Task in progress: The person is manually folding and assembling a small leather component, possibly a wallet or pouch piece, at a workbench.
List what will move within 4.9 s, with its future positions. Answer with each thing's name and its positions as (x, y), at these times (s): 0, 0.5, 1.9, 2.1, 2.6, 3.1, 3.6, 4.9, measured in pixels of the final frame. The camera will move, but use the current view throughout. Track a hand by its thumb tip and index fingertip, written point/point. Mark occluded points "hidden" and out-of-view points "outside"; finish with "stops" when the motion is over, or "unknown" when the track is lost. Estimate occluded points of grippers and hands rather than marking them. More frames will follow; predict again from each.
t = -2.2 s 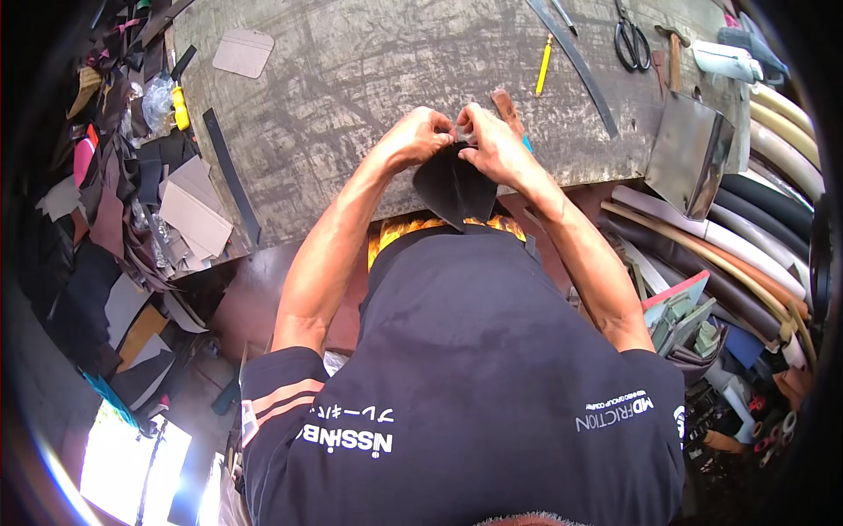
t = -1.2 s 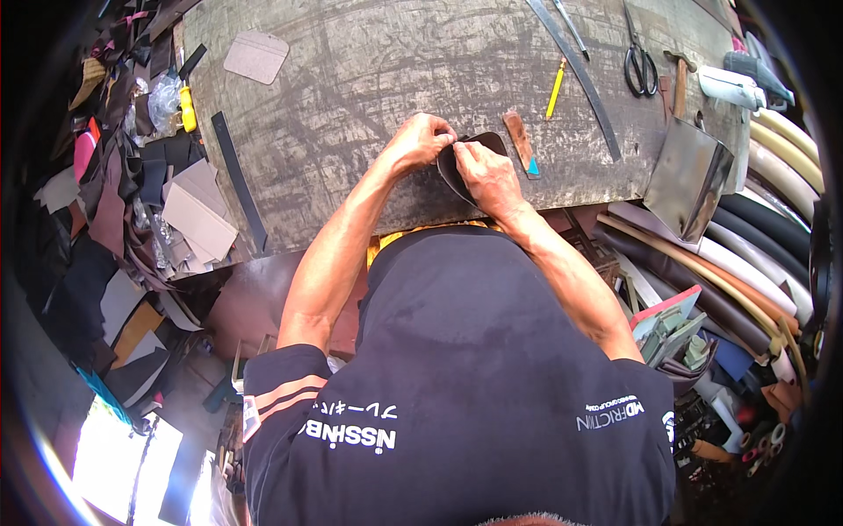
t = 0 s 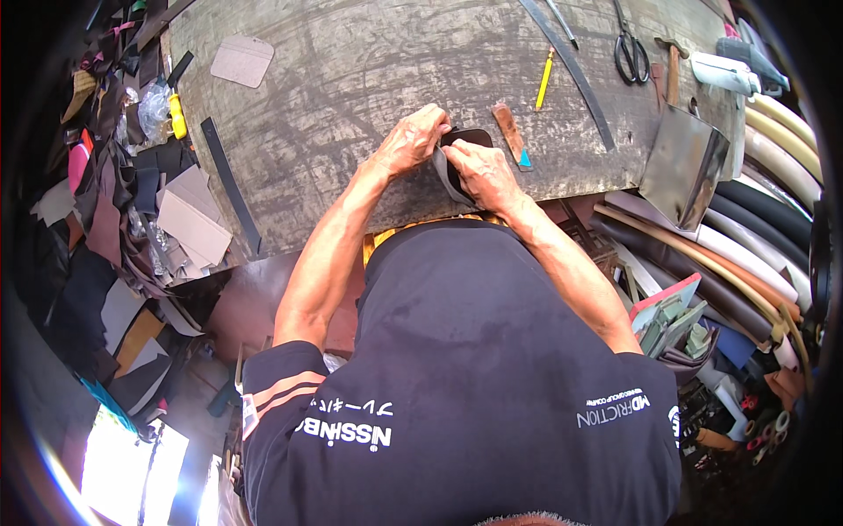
black leather pouch piece: (456, 163) (446, 149) (456, 169) (449, 141) (450, 137) (453, 128) (454, 132) (452, 163)
left hand: (447, 128)/(443, 124) (422, 142)/(417, 127) (452, 138)/(445, 129) (437, 125)/(431, 98) (421, 131)/(428, 121) (429, 130)/(426, 132) (436, 130)/(430, 133) (441, 162)/(435, 159)
right hand: (457, 165)/(451, 158) (443, 150)/(442, 143) (462, 164)/(459, 161) (457, 143)/(457, 138) (458, 148)/(451, 142) (450, 145)/(445, 140) (465, 159)/(456, 155) (458, 165)/(452, 157)

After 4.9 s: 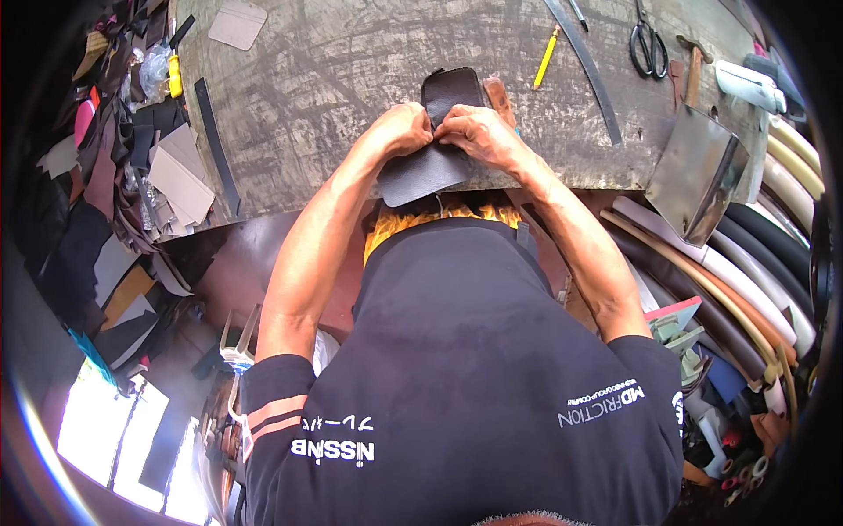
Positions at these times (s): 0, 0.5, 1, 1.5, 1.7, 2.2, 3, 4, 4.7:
black leather pouch piece: (439, 139) (437, 141) (441, 142) (443, 139) (444, 139) (445, 139) (436, 113) (417, 129) (408, 124)
left hand: (428, 138)/(423, 134) (424, 139)/(423, 137) (430, 142)/(425, 139) (426, 141)/(422, 141) (427, 140)/(424, 140) (433, 135)/(428, 143) (425, 108)/(419, 108) (366, 159)/(345, 151) (379, 107)/(376, 107)
right hand: (444, 141)/(438, 132) (446, 142)/(440, 138) (445, 144)/(440, 137) (447, 146)/(440, 144) (451, 145)/(445, 142) (450, 143)/(446, 136) (441, 125)/(438, 119) (408, 132)/(396, 108) (409, 101)/(410, 89)

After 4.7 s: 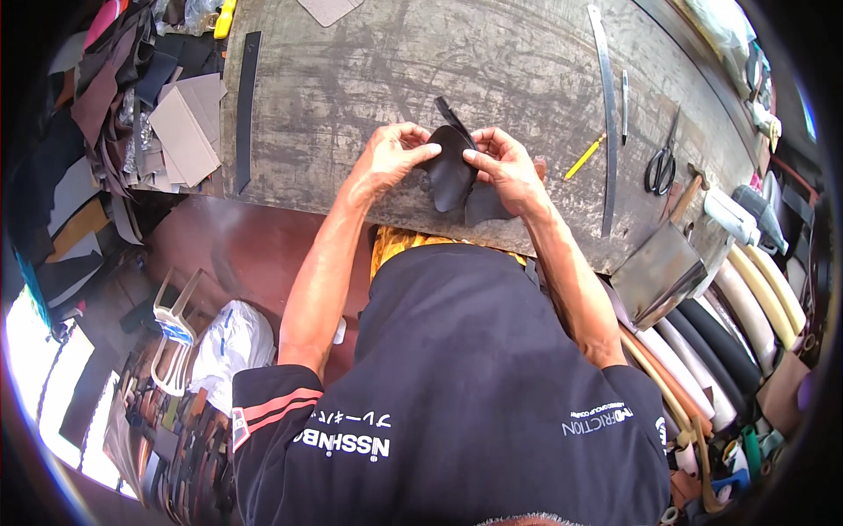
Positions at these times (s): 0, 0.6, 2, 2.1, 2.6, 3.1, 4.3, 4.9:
black leather pouch piece: (454, 174) (464, 146) stops
left hand: (436, 149)/(428, 143) (468, 116)/(468, 109) stops
right hand: (465, 155)/(467, 142) (491, 103)/(484, 107) (487, 94)/(479, 106) (493, 93)/(480, 104) (484, 123)/(481, 112) (483, 124)/(479, 117) (483, 119)/(480, 124) (486, 113)/(484, 111)

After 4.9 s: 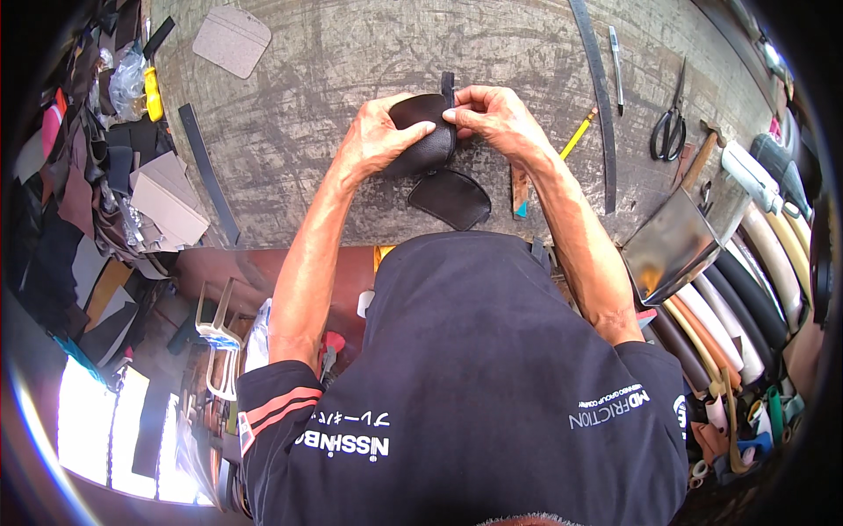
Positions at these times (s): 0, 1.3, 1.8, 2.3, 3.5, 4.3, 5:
black leather pouch piece: (435, 158) (437, 158) (438, 158) (438, 160) (437, 160) (448, 177) (453, 188)
left hand: (432, 126)/(430, 108) (431, 115)/(428, 102) (436, 114)/(433, 99) (435, 115)/(434, 101) (437, 115)/(436, 99) (450, 145)/(446, 139) (460, 166)/(446, 160)
right hand: (446, 115)/(446, 108) (455, 96)/(450, 91) (455, 99)/(451, 95) (456, 102)/(451, 95) (457, 104)/(449, 95) (470, 128)/(464, 132) (481, 151)/(472, 156)

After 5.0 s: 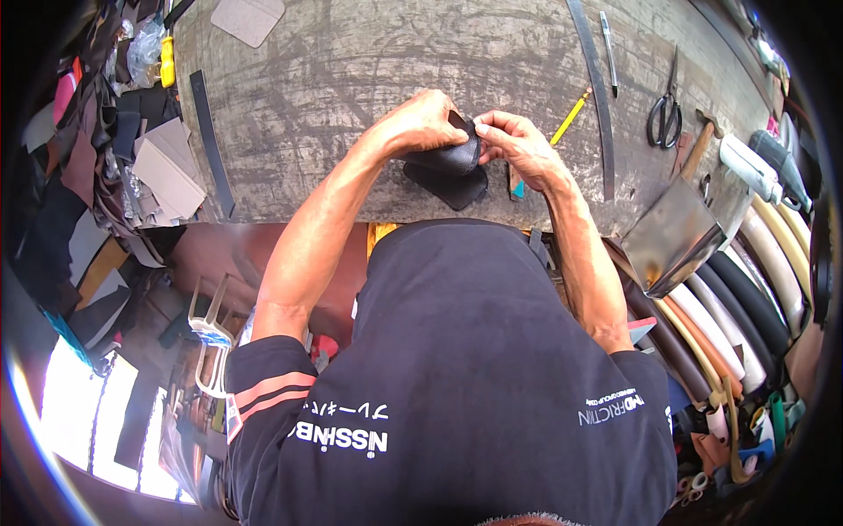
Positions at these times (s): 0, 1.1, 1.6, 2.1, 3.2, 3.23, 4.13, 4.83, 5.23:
black leather pouch piece: (449, 162) (449, 163) (449, 164) (447, 160) (445, 157) (446, 157) (419, 180) (397, 175) (406, 171)
flat brown knife with teal tip: (515, 180) (515, 180) (515, 180) (515, 180) (515, 180) (515, 180) (515, 180) (515, 180) (519, 151)
left hand: (456, 139)/(444, 135) (457, 143)/(440, 137) (461, 138)/(457, 126) (455, 126)/(447, 117) (454, 113)/(440, 102) (453, 113)/(440, 102) (407, 177)/(401, 174) (376, 171)/(409, 158) (393, 197)/(414, 181)
right hand: (477, 125)/(469, 131) (472, 132)/(469, 137) (470, 133)/(468, 137) (473, 132)/(473, 133) (462, 119)/(463, 119) (461, 118)/(462, 118) (433, 182)/(435, 175) (428, 197)/(423, 186) (513, 171)/(536, 155)

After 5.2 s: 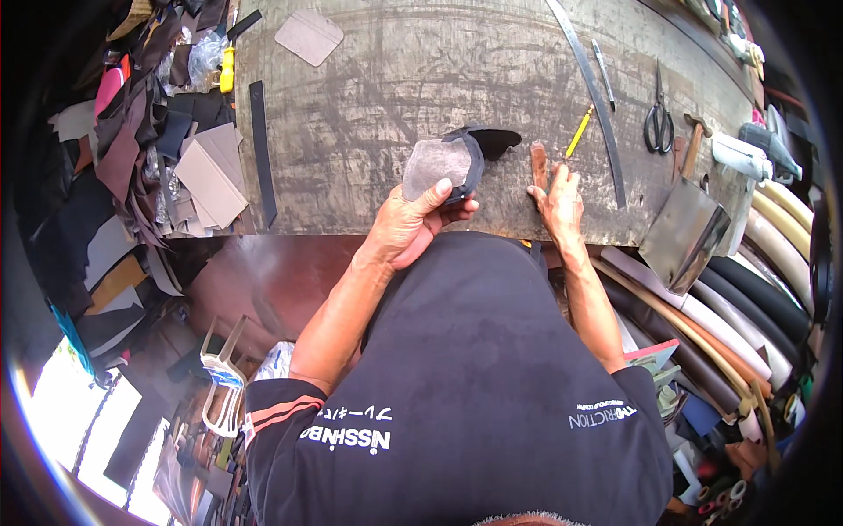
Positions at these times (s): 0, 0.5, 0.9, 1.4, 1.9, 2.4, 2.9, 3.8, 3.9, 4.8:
black leather pouch piece: (454, 163) (463, 173) (463, 174) (465, 176) (465, 173) (465, 172) (468, 170) (469, 166) (467, 164) (471, 172)
flat brown knife with teal tip: (539, 170) (582, 173) (558, 229) (540, 248) (541, 247) (540, 242) (550, 235) (536, 240) (535, 240) (521, 183)
left hand: (445, 182)/(460, 175) (468, 208)/(481, 200) (471, 213)/(481, 209) (479, 217)/(486, 209) (480, 216)/(488, 206) (481, 215)/(489, 204) (485, 210)/(492, 202) (488, 201)/(495, 196) (486, 201)/(493, 195) (486, 214)/(491, 206)
right hand: (535, 188)/(554, 171) (558, 183)/(557, 172) (522, 222)/(517, 203) (509, 234)/(509, 215) (508, 232)/(509, 212) (510, 230)/(509, 210) (511, 222)/(510, 205) (507, 223)/(507, 204) (504, 219)/(503, 202) (493, 194)/(498, 202)

